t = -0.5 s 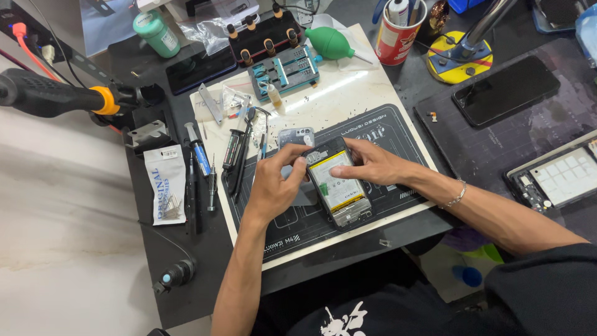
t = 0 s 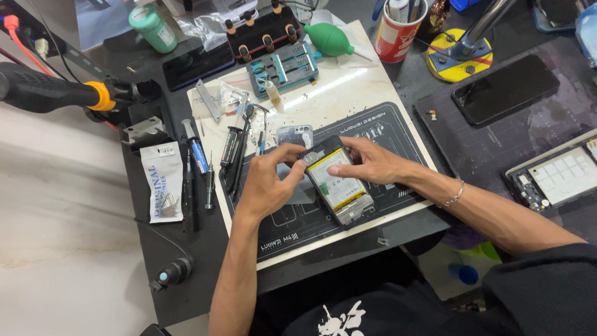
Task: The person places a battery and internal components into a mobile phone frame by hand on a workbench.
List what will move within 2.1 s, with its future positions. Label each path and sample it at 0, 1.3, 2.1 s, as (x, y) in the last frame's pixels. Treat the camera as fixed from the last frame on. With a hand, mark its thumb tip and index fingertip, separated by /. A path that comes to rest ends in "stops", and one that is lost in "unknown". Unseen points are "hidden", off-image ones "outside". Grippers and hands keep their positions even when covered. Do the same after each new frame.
left hand: (300, 164)/(302, 153) (305, 163)/(306, 166) (299, 167)/(303, 165)

